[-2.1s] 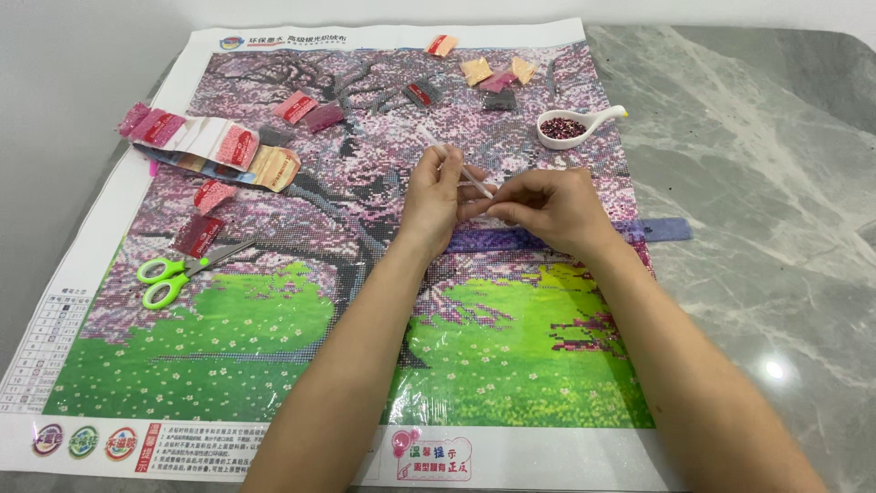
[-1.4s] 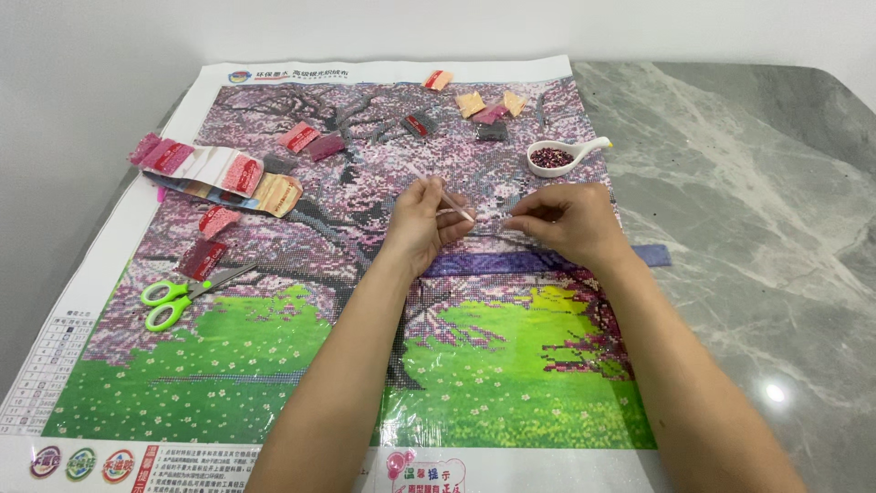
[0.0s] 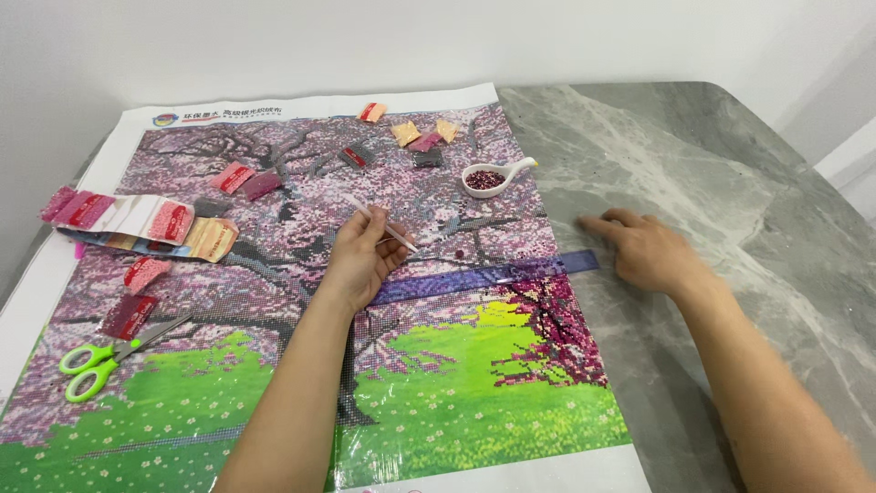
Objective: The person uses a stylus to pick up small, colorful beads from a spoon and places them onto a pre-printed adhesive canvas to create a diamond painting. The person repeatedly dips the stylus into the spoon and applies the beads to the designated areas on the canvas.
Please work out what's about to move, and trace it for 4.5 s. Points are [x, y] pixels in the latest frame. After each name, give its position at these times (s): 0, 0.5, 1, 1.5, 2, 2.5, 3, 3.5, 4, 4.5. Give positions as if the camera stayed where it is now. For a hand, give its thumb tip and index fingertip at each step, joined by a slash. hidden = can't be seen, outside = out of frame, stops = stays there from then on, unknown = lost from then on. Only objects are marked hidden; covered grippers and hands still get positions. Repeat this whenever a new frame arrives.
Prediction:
translucent white stylus pen: [379, 222] [384, 227] [382, 224] [383, 227] [385, 229] [391, 226] stops
right hand: [627, 249]/[583, 217] [665, 409]/[643, 354] [764, 492]/[756, 468] unknown

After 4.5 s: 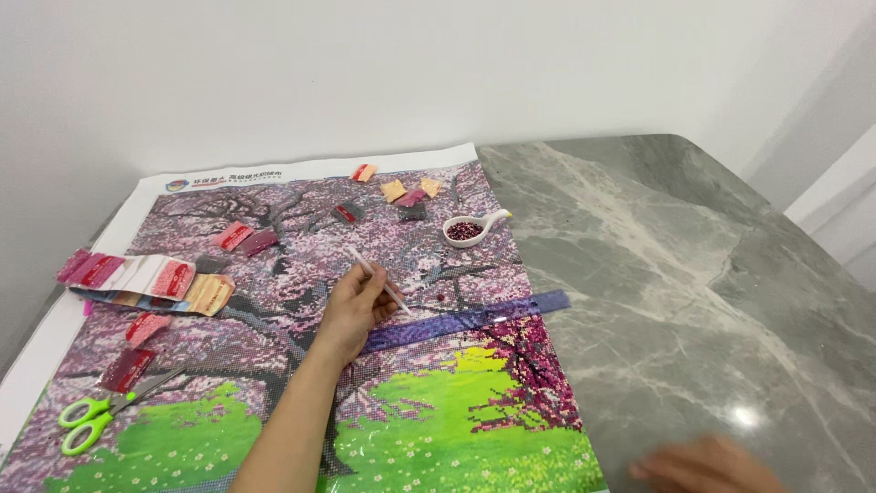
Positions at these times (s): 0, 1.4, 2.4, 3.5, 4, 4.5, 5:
translucent white stylus pen: [379, 279] [385, 282] [375, 279] [366, 276] [373, 279] [372, 268] [375, 373]
white ceramic spoon of beads: [471, 229] [471, 229] [471, 229] [471, 229] [468, 230] [464, 328] [444, 400]
left hand: [379, 270]/[385, 277] [390, 274]/[388, 275] [381, 267]/[377, 272] [366, 263]/[370, 267] [366, 262]/[371, 268] [374, 257]/[380, 263] [399, 360]/[385, 371]
right hand: [624, 438]/[623, 431] [435, 303]/[432, 302] [413, 304]/[412, 299] [396, 443]/[392, 404] [481, 224]/[485, 216] [493, 333]/[496, 320] [474, 413]/[485, 384]

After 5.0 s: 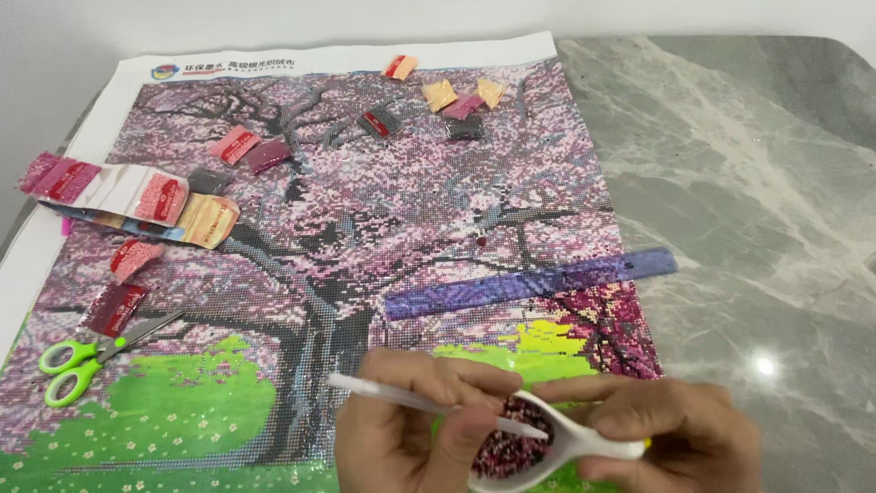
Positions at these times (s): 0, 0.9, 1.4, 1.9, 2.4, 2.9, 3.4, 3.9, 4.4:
translucent white stylus pen: [438, 407] [443, 419] [448, 419] [447, 415] [414, 396] [362, 384] [355, 372] [336, 372] [302, 366]
white ceramic spoon of beads: [537, 441] [536, 456] [534, 449] [534, 452] [525, 439] [505, 290] [443, 236] [400, 233] [390, 235]
translucent purple ruler: [531, 283] [531, 283] [531, 283] [531, 283] [531, 283] [531, 283] [462, 258] [450, 255] [450, 255]
left hand: [479, 394]/[451, 398] [495, 411]/[472, 417] [504, 411]/[484, 418] [497, 401]/[474, 415] [414, 365]/[406, 375] [340, 350]/[349, 350] [330, 334]/[338, 343] [304, 326]/[324, 327] [267, 330]/[288, 317]
right hand: [588, 474]/[605, 426] [613, 473]/[602, 442] [604, 475]/[595, 442] [596, 477]/[597, 445] [590, 462]/[606, 424] [545, 282]/[556, 270] [476, 212]/[485, 211] [439, 235]/[439, 221] [365, 463]/[380, 477]

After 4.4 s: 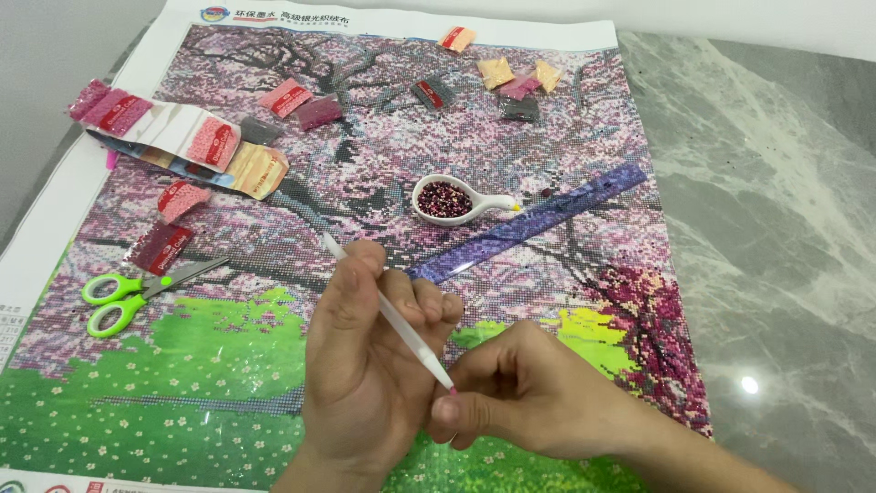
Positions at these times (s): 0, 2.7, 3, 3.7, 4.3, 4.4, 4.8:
translucent white stylus pen: [390, 314] [373, 283] [371, 285] [360, 281] [375, 285] stops
left hand: [362, 274]/[378, 265] [346, 247]/[366, 251] [345, 252]/[365, 251] [333, 241]/[348, 248] [351, 250]/[370, 255] stops

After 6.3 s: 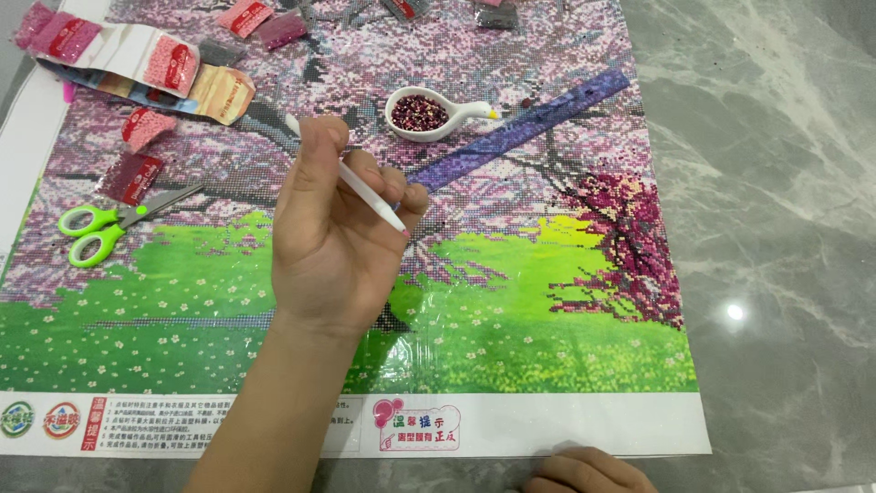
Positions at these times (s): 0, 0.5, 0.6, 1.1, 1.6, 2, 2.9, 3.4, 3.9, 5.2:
translucent white stylus pen: [348, 175] [346, 172] [347, 174] [332, 173] [396, 193] [551, 141] hidden hidden [550, 120] [553, 175]
white ceramic spoon of beads: [430, 115] [430, 115] [430, 115] [430, 115] [430, 115] [430, 115] [430, 115] [434, 125] [470, 2] [698, 178]
left hand: [317, 135]/[338, 145] [320, 134]/[339, 144] [320, 136]/[340, 147] [305, 136]/[325, 140] [378, 151]/[388, 158] [570, 131]/[551, 131] [567, 128]/[556, 136] [565, 128]/[559, 137] [573, 106]/[559, 117] [558, 178]/[574, 168]

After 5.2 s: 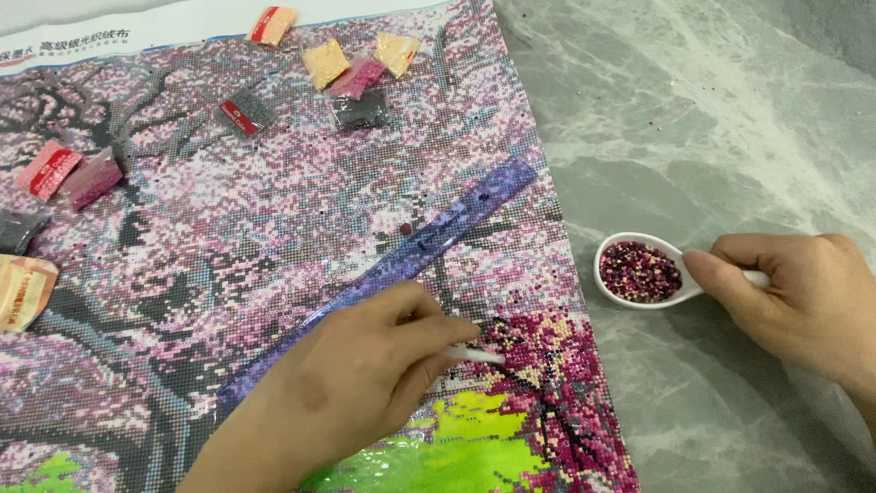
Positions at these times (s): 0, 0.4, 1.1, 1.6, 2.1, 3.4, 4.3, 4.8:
translucent white stylus pen: [445, 349] [441, 385] [388, 440] [393, 439] [388, 457] [431, 402] [516, 332] [516, 357]
white ceramic spoon of beads: [660, 273] [652, 274] [648, 271] [643, 243] stops
left hand: [449, 356]/[475, 330] [456, 382]/[467, 352] [407, 443]/[430, 390] [436, 462]/[423, 376] [428, 459]/[433, 408] [462, 410]/[454, 375] [569, 361]/[558, 311] [557, 381]/[549, 337]
right hand: [696, 256]/[740, 303] [692, 275]/[720, 297] [677, 282]/[708, 294] [685, 252]/[707, 275] [678, 250]/[702, 273] [677, 250]/[711, 276] [676, 239]/[718, 267] [675, 246]/[687, 236]

